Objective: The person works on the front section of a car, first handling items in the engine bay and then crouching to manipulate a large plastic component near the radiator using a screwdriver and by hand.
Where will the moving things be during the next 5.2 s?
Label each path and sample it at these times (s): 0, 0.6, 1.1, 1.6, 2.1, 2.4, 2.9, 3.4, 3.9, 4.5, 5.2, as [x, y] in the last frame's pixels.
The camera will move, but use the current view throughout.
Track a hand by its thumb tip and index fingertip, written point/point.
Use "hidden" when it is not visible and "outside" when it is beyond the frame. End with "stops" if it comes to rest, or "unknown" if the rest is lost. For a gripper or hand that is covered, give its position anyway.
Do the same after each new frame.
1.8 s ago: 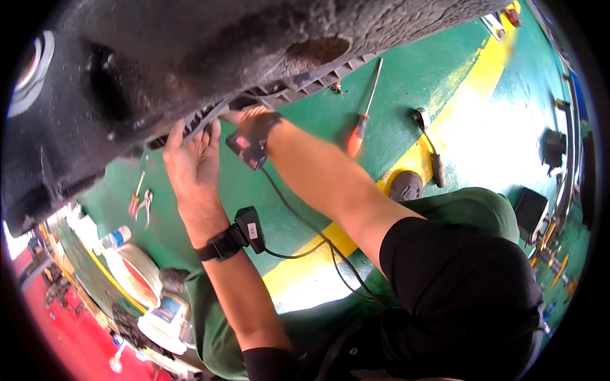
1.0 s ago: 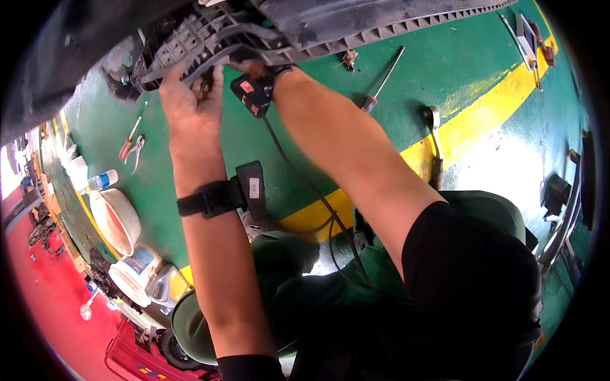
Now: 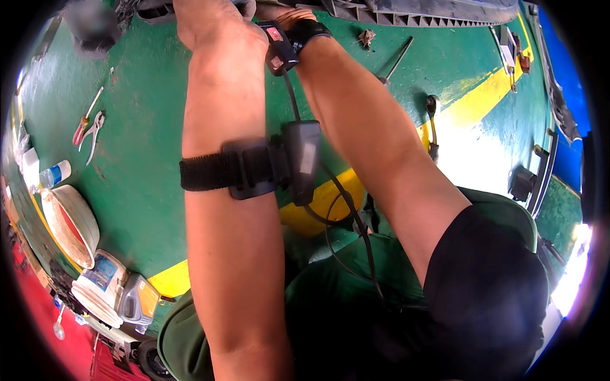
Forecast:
long black ribbed plastic panel: [396, 8] [400, 5] [400, 4] [401, 2] outside outside [426, 7] outside outside outside outside
left hand: outside outside outside outside outside outside outside [173, 2]/[160, 2] [147, 7]/[152, 5] [143, 17]/[150, 13] [158, 5]/[161, 5]
right hand: [250, 2]/[249, 2] [255, 5]/[254, 7] [266, 7]/[265, 8] [264, 6]/[263, 9] [264, 2]/[262, 6] [259, 16]/[258, 19] [374, 88]/[374, 92] [470, 18]/[459, 19] [479, 2]/outside [470, 21]/[445, 18] [379, 108]/[371, 95]

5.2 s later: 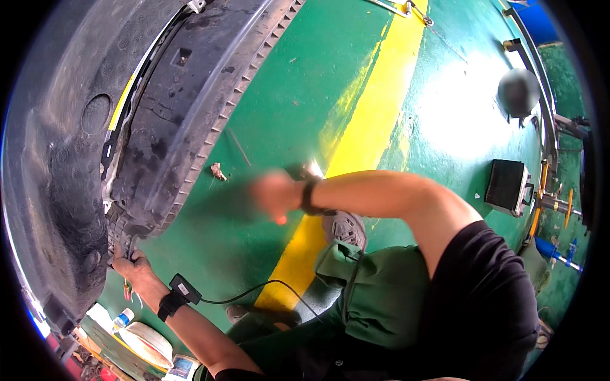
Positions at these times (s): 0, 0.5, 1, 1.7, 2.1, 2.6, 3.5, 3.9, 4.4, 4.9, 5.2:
long black ribbed plastic panel: [208, 71] [200, 75] [248, 5] [234, 15] [238, 20] [229, 27] [208, 75] [207, 75] [209, 76] [201, 97] [220, 79]
long orange-handled screwdriver: [259, 181] [241, 83] hidden hidden [138, 68] [141, 87] [288, 58] [299, 27] stops
ratchet wrench with black grip: [316, 172] [316, 172] [316, 172] [316, 172] [316, 172] [316, 172] [316, 172] [316, 172] [316, 172] [341, 192] [368, 156]
left hand: [116, 241]/[117, 239] [115, 243]/[116, 241] [116, 245]/[116, 240] [110, 244]/[113, 241] [112, 240]/[116, 240] [111, 246]/[115, 243] [114, 246]/[117, 245] [116, 253]/[122, 249] [125, 246]/[136, 232] [131, 225]/[133, 209] [131, 218]/[135, 199]
right hand: [265, 211]/[260, 200] [231, 52]/[226, 58] [160, 18]/[136, 24] [166, 23]/[137, 22] [173, 26]/[139, 46] [154, 52]/[155, 43] [271, 42]/[255, 49] [272, 50]/[246, 47] [265, 50]/[242, 46] [298, 177]/[303, 149] [339, 144]/[340, 132]

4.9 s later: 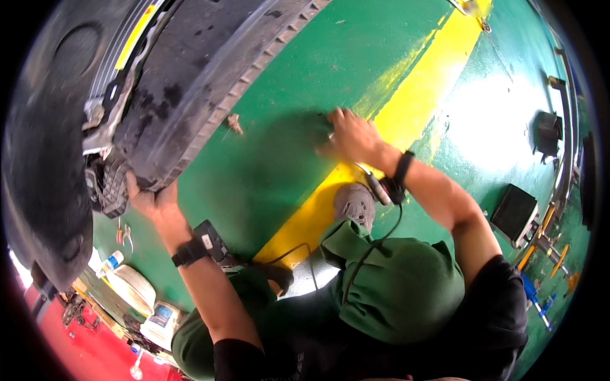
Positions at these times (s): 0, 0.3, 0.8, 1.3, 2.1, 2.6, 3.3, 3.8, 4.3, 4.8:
long black ribbed plastic panel: [234, 38] [259, 22] [277, 16] [294, 10] [259, 41] [258, 19] [260, 11] [261, 12] [259, 9] outside
ratchet wrench with black grip: [363, 170] [396, 140] [453, 88] stops
left hand: [132, 170]/[137, 151] [133, 162]/[141, 141] [142, 157]/[145, 140] [131, 172]/[134, 154] [131, 194]/[138, 185] [167, 160]/[187, 135] [219, 82]/[222, 64] [223, 82]/[220, 65] [225, 82]/[219, 66] [231, 79]/[223, 62]
right hand: [324, 144]/[336, 115] [374, 120]/[377, 108] [327, 44]/[344, 42] [319, 37]/[319, 34] [285, 17]/[275, 6] [283, 12]/[275, 1] [289, 10]/outside [293, 12]/outside [290, 6]/outside [335, 0]/outside

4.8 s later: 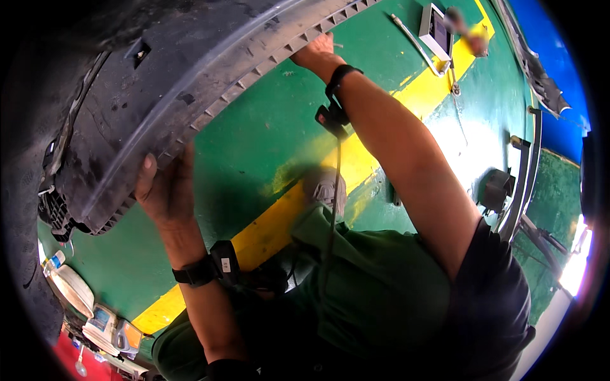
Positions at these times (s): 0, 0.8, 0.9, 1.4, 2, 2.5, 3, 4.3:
long orange-handled screwdriver: [324, 43] [448, 31] [433, 17] [494, 7] hidden hidden hidden hidden
right hand: [292, 42]/[296, 38] [432, 33]/[420, 36] [428, 15]/[413, 23] outside outside outside outside outside

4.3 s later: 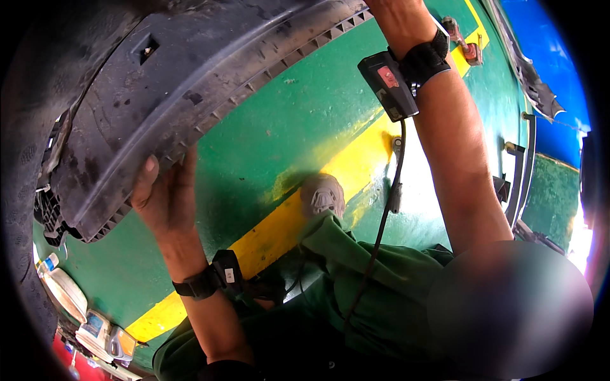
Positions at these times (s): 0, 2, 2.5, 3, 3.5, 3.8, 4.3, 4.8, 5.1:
long black ribbed plastic panel: [210, 55] [212, 59] [203, 68] [211, 63] [200, 54] [206, 59] [205, 57] [191, 57] [196, 54]
left hand: [150, 160]/[147, 125] [146, 159]/[152, 123] [132, 165]/[136, 122] [139, 136]/[151, 114] [140, 129]/[161, 108] [143, 135]/[147, 113] [147, 137]/[154, 113] [135, 126]/[144, 114] [134, 129]/[146, 106]
right hand: outside [297, 20]/[283, 20] [254, 11]/[237, 13] [254, 9]/[235, 12] [250, 8]/[230, 12] [252, 8]/[231, 13] [328, 46]/[303, 42] outside [294, 16]/[255, 23]

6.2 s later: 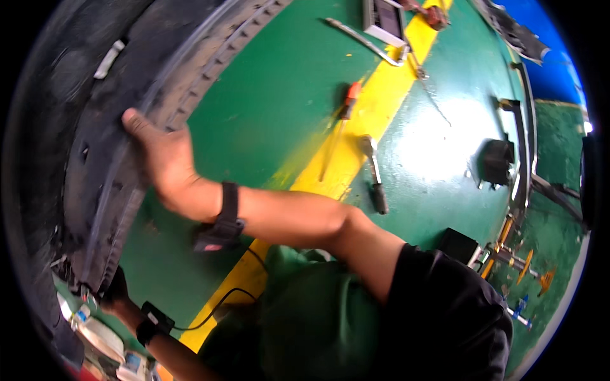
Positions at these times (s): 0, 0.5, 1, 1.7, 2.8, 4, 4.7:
long black ribbed plastic panel: [124, 124] [132, 153] [119, 194] [103, 231] [115, 216] [217, 61] [202, 78]
shallow white parts box: [385, 19] [385, 19] [385, 19] [385, 19] [385, 19] [400, 20] [376, 21]
left hand: [86, 269]/[92, 251] [78, 267]/[82, 240] [81, 263]/[76, 236] [91, 246]/[103, 222] [86, 249]/[82, 229] [79, 267]/[82, 253] [81, 270]/[83, 259]
right hand: [141, 109]/[147, 119] [149, 97]/[144, 102] [141, 125]/[150, 130] [97, 245]/[114, 246] [96, 256]/[119, 249] [360, 31]/[380, 30] [357, 40]/[363, 37]

